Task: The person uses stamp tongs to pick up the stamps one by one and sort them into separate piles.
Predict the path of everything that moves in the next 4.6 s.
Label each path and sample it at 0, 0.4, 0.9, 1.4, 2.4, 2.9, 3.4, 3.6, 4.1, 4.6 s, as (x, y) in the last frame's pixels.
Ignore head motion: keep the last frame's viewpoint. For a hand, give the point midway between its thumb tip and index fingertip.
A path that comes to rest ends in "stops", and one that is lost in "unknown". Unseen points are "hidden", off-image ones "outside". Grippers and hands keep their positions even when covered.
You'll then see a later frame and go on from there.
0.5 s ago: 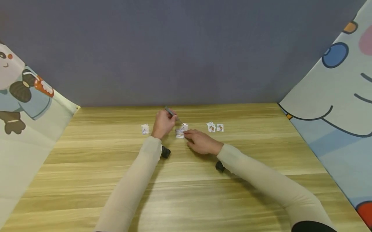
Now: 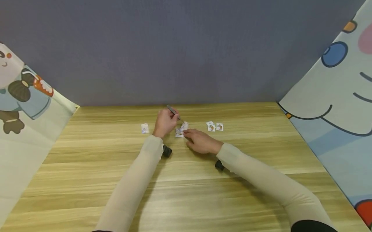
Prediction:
metal stamp tongs: (175, 113) (168, 110) (154, 110) (141, 112) (131, 116) (135, 112) (152, 112) (157, 114) (169, 117) (169, 116)
pale purple stamp: (184, 127) (179, 124) (164, 122) (152, 124) (145, 130) stops
left hand: (180, 114) (173, 110) (157, 109) (145, 111) (134, 115) (140, 112) (156, 112) (162, 114) (174, 118) (174, 117)
right hand: (186, 138) (186, 138) (182, 132) (165, 131) (147, 139) (153, 135) (177, 128) (186, 130) (187, 136) (183, 134)

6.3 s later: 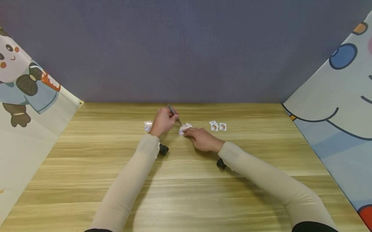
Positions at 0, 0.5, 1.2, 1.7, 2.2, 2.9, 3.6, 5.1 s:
metal stamp tongs: (175, 115) (172, 112) (152, 107) (146, 110) (143, 109) (151, 107) (178, 102) (188, 100)
pale purple stamp: (183, 130) (180, 128) (161, 121) (153, 125) (155, 125) (154, 120) stops
white stamp with brown figure: hidden hidden hidden (190, 124) (190, 124) (190, 124) (190, 124) (193, 114)
left hand: (179, 116) (176, 113) (155, 106) (150, 110) (147, 108) (155, 107) (181, 103) (191, 100)
right hand: (188, 136) (187, 138) (178, 133) (159, 132) (158, 132) (170, 129) (198, 121) (200, 119)

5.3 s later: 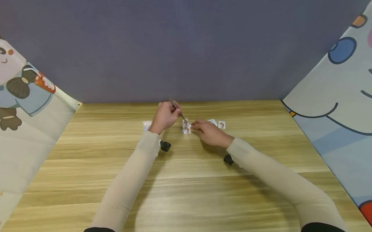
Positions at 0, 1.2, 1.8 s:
metal stamp tongs: (179, 111) (205, 112) (204, 114)
white stamp with brown figure: (186, 124) (211, 126) (210, 125)
left hand: (182, 110) (209, 112) (208, 113)
right hand: (195, 129) (216, 127) (213, 132)

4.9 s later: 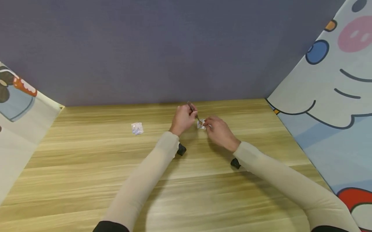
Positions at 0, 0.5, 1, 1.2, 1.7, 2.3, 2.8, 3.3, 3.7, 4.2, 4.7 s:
metal stamp tongs: (195, 113) (193, 115) (186, 112) (178, 110) (168, 111) (165, 113) (166, 112) (168, 113) (168, 113) (165, 112) (159, 110)
pale purple stamp: (176, 129) (176, 129) (176, 129) (176, 129) (176, 128) (175, 128) (174, 128) (175, 128) (174, 129) (174, 127) (168, 125)
left hand: (198, 112) (196, 113) (190, 112) (181, 110) (171, 110) (169, 113) (170, 113) (171, 114) (171, 114) (168, 112) (162, 110)
right hand: (207, 126) (202, 130) (203, 129) (201, 128) (180, 134) (183, 133) (183, 133) (183, 133) (182, 133) (182, 130) (179, 127)

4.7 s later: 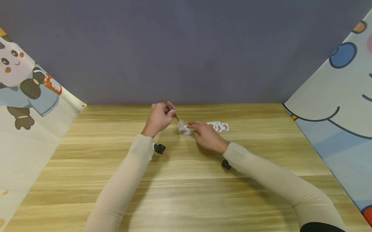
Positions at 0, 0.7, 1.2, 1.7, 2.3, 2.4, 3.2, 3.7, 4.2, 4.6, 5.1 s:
metal stamp tongs: (173, 111) (146, 112) (141, 115) (139, 110) (166, 115) (170, 116) (181, 118) (174, 115) (153, 113) (144, 114) (144, 116)
pale purple stamp: (181, 126) (155, 128) (152, 128) (150, 129) (150, 129) (150, 129) (150, 129) (150, 129) (150, 129) hidden hidden
pale purple stamp: (187, 131) (187, 131) (187, 131) (187, 131) (187, 131) (186, 132) (186, 132) (183, 131) (163, 127) (154, 130) (152, 129)
left hand: (175, 111) (148, 112) (144, 115) (143, 109) (170, 115) (173, 117) (184, 119) (178, 115) (156, 111) (146, 112) (146, 116)
right hand: (192, 129) (163, 133) (156, 134) (156, 134) (187, 132) (189, 134) (190, 138) (190, 133) (175, 133) (161, 133) (156, 135)

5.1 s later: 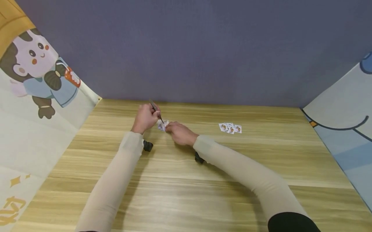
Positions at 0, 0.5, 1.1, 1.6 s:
metal stamp tongs: (158, 112) (153, 109) (166, 106) (196, 133)
left hand: (159, 112) (157, 109) (169, 105) (198, 134)
right hand: (169, 131) (167, 132) (178, 124) (210, 124)

